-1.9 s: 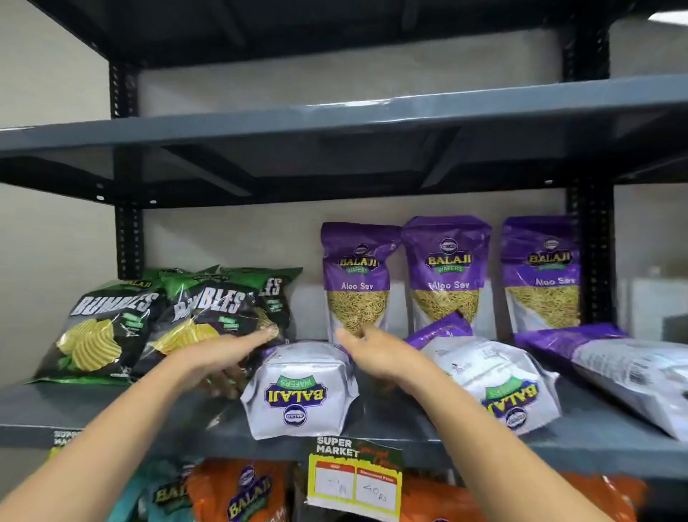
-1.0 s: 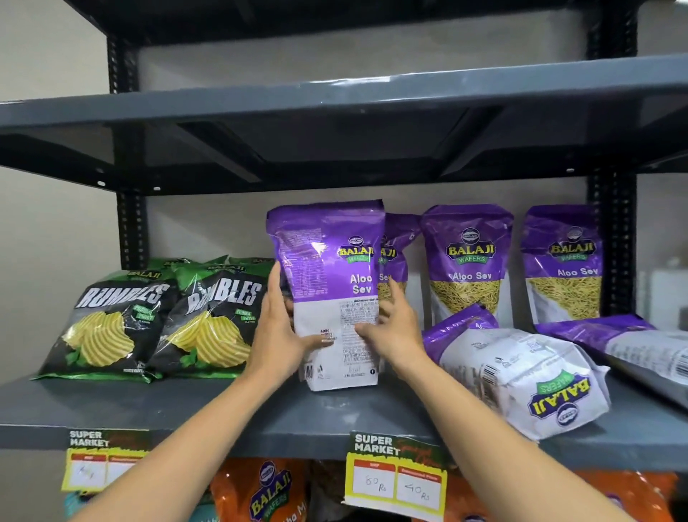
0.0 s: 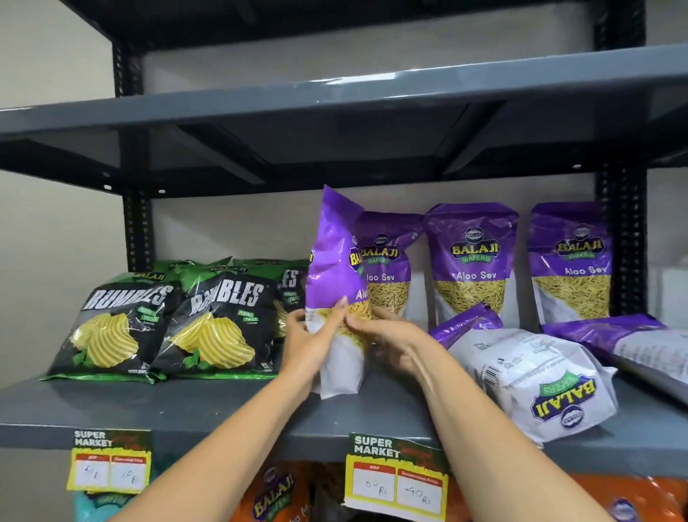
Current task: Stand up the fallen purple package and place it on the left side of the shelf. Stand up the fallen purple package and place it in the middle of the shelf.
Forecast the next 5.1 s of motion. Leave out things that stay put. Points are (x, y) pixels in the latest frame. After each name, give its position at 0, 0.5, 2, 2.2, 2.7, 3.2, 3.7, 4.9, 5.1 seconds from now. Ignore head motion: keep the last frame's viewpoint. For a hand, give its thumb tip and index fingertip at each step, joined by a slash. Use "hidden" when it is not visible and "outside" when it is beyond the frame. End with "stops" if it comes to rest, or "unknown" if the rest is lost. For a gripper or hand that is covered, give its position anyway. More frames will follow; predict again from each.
purple Balaji Aloo Sev pouch: (337, 296) (328, 295) (320, 303) stops
purple Balaji Aloo Sev pouch: (523, 371) (523, 371) (516, 372) (521, 370) (475, 307) (467, 287) (469, 290) (465, 292) (468, 295)
left hand: (348, 297)/(322, 309) (296, 293)/(305, 295) (487, 339)/(449, 354) (512, 339)/(505, 361) (509, 352)/(435, 277) (486, 349)/(442, 275) (509, 329)/(447, 302) (430, 297)/(438, 308) (422, 298)/(436, 313)
right hand: (340, 316)/(357, 308) (343, 307)/(369, 306) (490, 309)/(524, 298) (495, 337)/(516, 337) (495, 319)/(513, 277) (516, 270)/(496, 289) (489, 311)/(489, 310) (505, 314)/(489, 320) (513, 315)/(483, 315)

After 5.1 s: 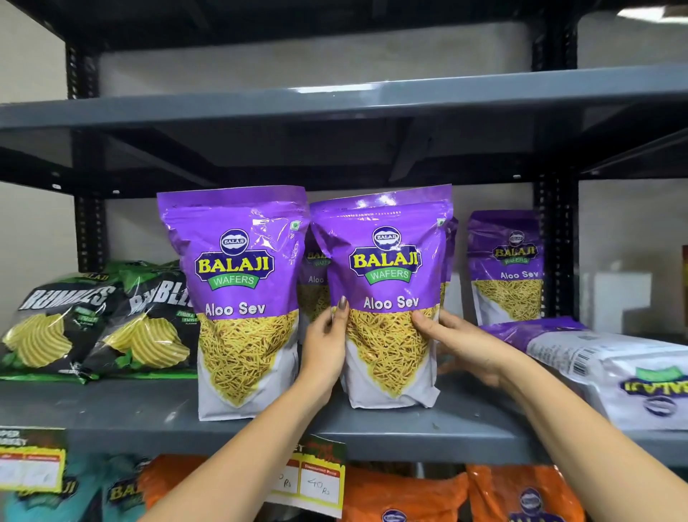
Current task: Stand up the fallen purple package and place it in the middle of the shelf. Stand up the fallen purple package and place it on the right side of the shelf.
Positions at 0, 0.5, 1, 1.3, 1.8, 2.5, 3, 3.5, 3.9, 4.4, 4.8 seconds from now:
purple Balaji Aloo Sev pouch: (593, 366) (593, 366) (609, 370) (605, 359) (527, 291) (527, 287) (533, 291) (527, 289) (535, 293) (549, 295) (557, 295)
left hand: (343, 300)/(359, 315) (369, 331)/(329, 308) (586, 343)/(518, 325) (649, 359)/(576, 357) (538, 374)/(493, 279) (584, 352)/(504, 309) (567, 312)/(525, 318) (526, 305)/(494, 304) (524, 314)/(506, 310) (540, 319)/(501, 321) (407, 357)/(385, 320)
right hand: (414, 317)/(402, 317) (429, 303)/(426, 293) (609, 334)/(626, 358) (614, 335)/(627, 356) (554, 318)/(575, 288) (553, 317)/(540, 314) (554, 333)/(535, 305) (559, 323)/(542, 308) (569, 329)/(554, 308) (587, 336)/(569, 316) (561, 322)/(565, 308)

